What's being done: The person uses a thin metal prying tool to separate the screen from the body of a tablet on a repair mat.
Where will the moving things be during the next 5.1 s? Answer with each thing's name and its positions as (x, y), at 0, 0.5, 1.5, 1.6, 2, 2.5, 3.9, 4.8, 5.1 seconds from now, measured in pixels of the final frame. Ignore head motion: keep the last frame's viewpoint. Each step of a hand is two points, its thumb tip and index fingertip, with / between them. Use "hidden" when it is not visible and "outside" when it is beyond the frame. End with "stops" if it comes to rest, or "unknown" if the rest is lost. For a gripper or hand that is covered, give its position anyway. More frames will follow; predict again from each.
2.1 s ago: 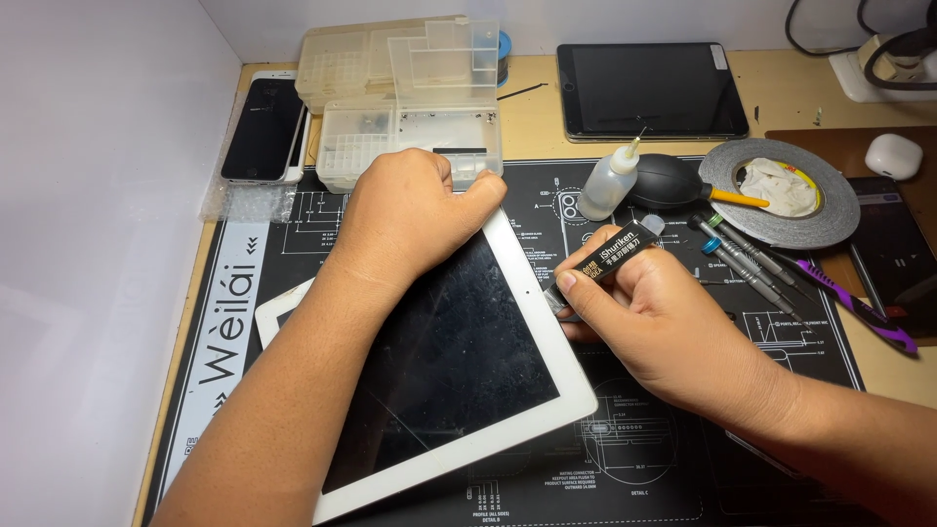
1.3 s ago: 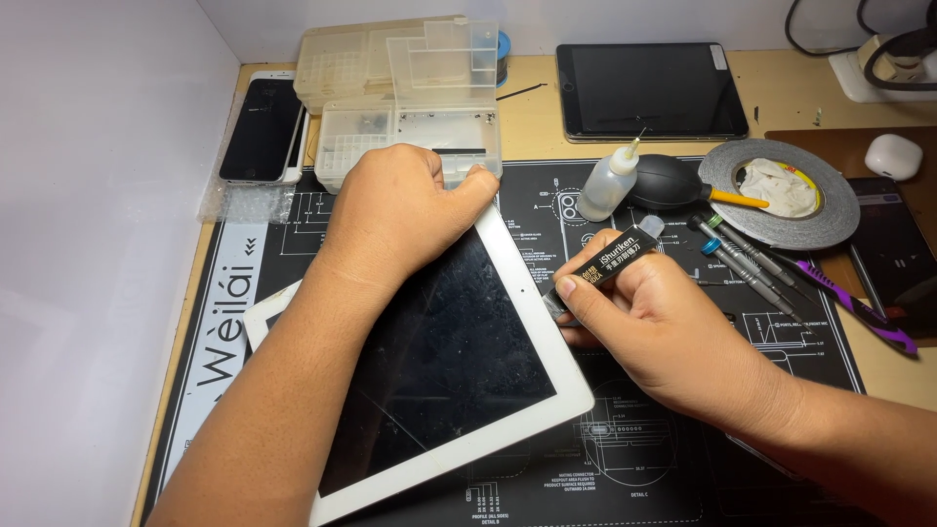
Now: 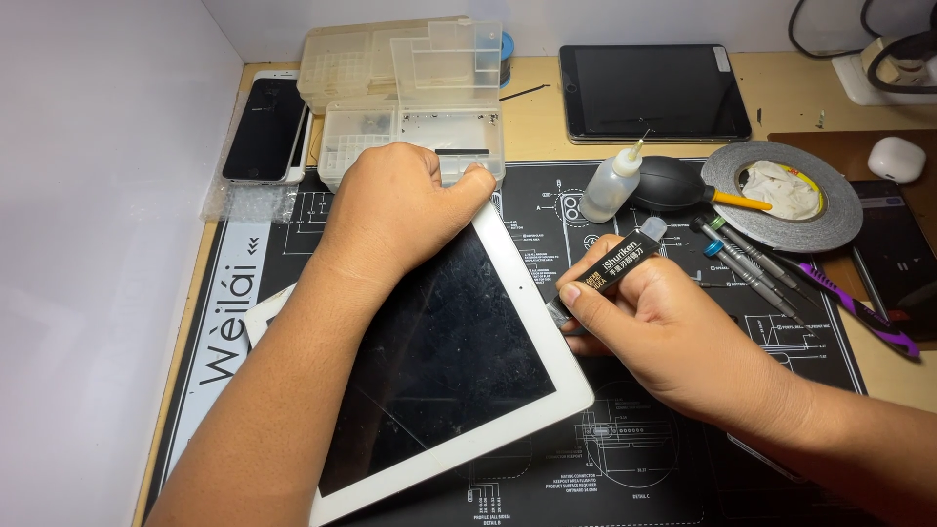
thin black metal prying tool: (600, 272) (602, 277) (606, 278) (605, 276) (601, 275) (602, 276) (584, 261) (574, 255) (575, 255)
left hand: (477, 173)/(416, 206) (476, 175)/(414, 205) (479, 172)/(416, 197) (478, 171)/(416, 197) (476, 173)/(413, 195) (476, 175)/(414, 196) (487, 194)/(448, 212) (481, 197)/(442, 216) (480, 196)/(440, 217)
right hand: (562, 287)/(562, 305) (562, 290)/(562, 310) (563, 291)/(560, 324) (563, 291)/(561, 319) (562, 291)/(549, 307) (562, 289)/(562, 317) (548, 276)/(546, 289) (543, 268)/(542, 261) (542, 266)/(544, 261)

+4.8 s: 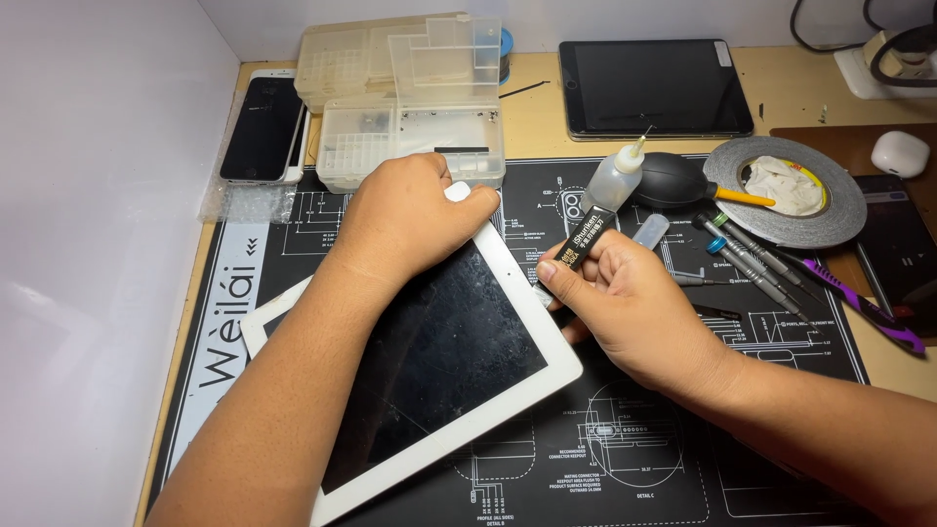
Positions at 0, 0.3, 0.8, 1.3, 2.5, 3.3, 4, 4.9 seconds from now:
thin black metal prying tool: (574, 255) (575, 254) (584, 257) (588, 262) (588, 270) (585, 273) (577, 268) (587, 275)
left hand: (479, 196)/(440, 216) (478, 196)/(438, 217) (483, 190)/(441, 212) (479, 188)/(432, 209) (474, 186)/(430, 210) (477, 188)/(430, 209) stops
right hand: (542, 268)/(542, 260) (541, 266)/(543, 261) (544, 271)/(546, 274) (550, 279)/(550, 283) (549, 289)/(553, 297) (551, 296)/(551, 304) (544, 292)/(533, 308) (553, 299)/(550, 311)

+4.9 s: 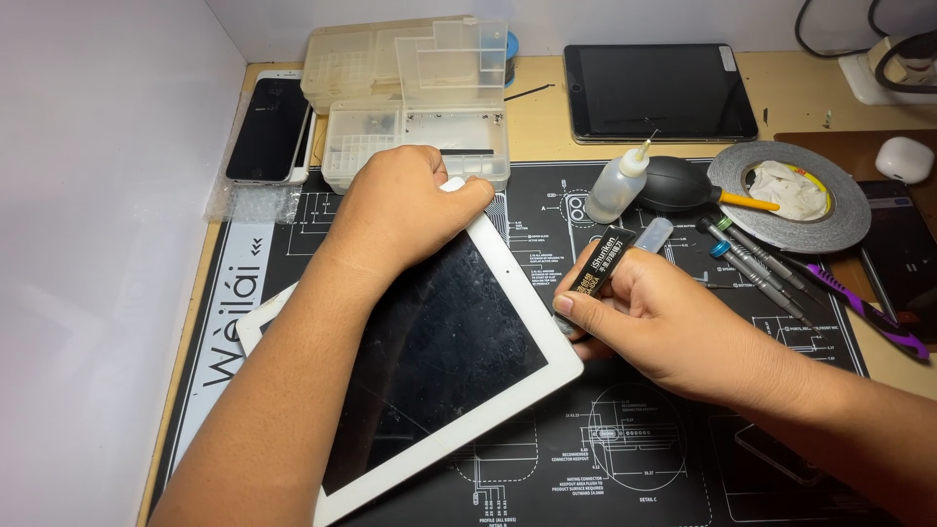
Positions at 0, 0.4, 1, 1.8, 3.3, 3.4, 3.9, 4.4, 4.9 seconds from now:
white tablet: (410, 346) (408, 345) (402, 341) (397, 326) (433, 245) (450, 230) (469, 232) (471, 213) (464, 223)
thin black metal prying tool: (591, 277) (593, 282) (589, 290) (619, 289) (797, 243) (849, 219) outside outside (900, 345)
left hand: (473, 187)/(430, 206) (471, 186)/(429, 207) (461, 180)/(420, 199) (434, 157)/(391, 182) (344, 8)/(305, 77) outside/(298, 69) outside/(318, 58) outside/(303, 75) outside/(296, 31)
right hand: (557, 300)/(555, 313) (557, 306)/(551, 322) (556, 318)/(551, 328) (577, 298)/(574, 301) (684, 272)/(680, 264) (710, 257)/(713, 250) (755, 291)/(780, 275) (743, 292)/(783, 253) (717, 336)/(746, 274)

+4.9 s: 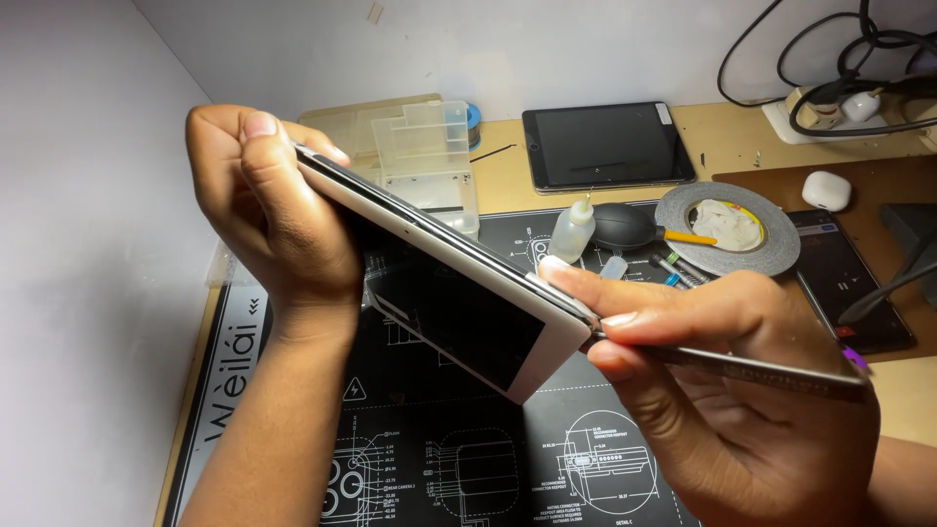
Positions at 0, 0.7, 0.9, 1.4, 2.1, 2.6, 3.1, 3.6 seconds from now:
white tablet: (425, 284) (408, 297) (408, 299) (420, 294) (439, 280) (444, 274) (444, 271) (453, 273)
thin black metal prying tool: (725, 363) (707, 414) (704, 413) (703, 401) (706, 379) (708, 376) (693, 378) (666, 404)
left hand: (253, 125)/(286, 152) (225, 160)/(256, 166) (230, 168)/(240, 173) (281, 204)/(281, 188) (466, 284)/(388, 222) (496, 274)/(470, 259) (619, 342)/(485, 280) (579, 310)/(495, 278)
right hand: (611, 364)/(619, 317) (599, 392)/(607, 362) (596, 399)/(604, 366) (600, 395)/(604, 357) (605, 368)/(622, 343) (609, 368)/(625, 345) (610, 372)/(626, 345) (590, 386)/(602, 367)

